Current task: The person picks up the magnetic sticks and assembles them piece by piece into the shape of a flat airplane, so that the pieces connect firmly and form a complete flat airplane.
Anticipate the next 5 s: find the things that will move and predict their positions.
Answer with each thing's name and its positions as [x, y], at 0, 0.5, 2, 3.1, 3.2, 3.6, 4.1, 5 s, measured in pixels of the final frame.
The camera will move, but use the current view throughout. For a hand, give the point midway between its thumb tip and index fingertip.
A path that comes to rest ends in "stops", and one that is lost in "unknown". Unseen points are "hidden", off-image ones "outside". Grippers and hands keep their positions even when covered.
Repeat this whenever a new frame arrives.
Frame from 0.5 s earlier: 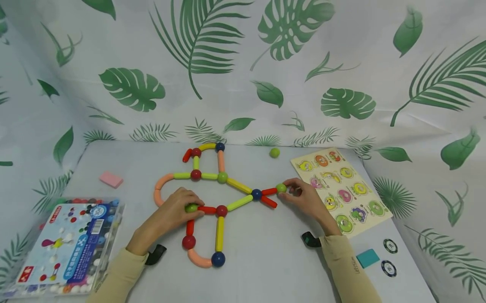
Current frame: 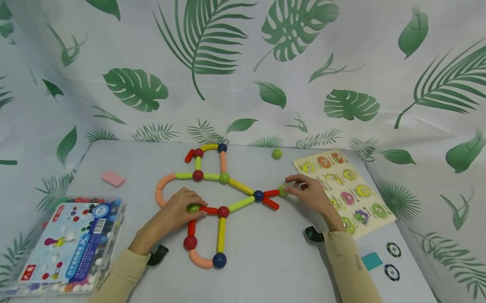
green magnetic ball: [277, 154] [277, 154] [295, 199] [283, 211] stops
short red magnetic stick: [190, 156] [190, 156] [190, 156] [190, 156] [190, 156] [190, 155] [190, 155] [235, 194]
left hand: [215, 210] [216, 210] [217, 211] [203, 186] [200, 177] [196, 158] [196, 160] [238, 199]
right hand: [293, 184] [290, 153] [302, 198] [292, 210] [293, 209] [297, 207] [298, 206] [303, 204]

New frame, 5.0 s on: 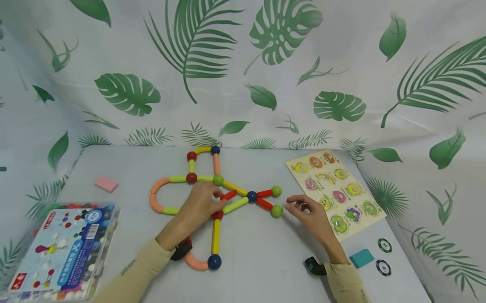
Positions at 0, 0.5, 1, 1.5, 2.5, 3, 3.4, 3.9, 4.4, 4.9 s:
short red magnetic stick: [229, 195] [248, 231] [249, 232] [247, 233] [282, 199] [281, 198] [279, 198] stops
left hand: [232, 200] [252, 233] [242, 223] [219, 208] [219, 206] [264, 203] [280, 206] [281, 211] stops
right hand: [296, 203] [294, 205] [271, 219] [256, 232] [290, 199] [289, 198] [289, 197] [286, 195] stops

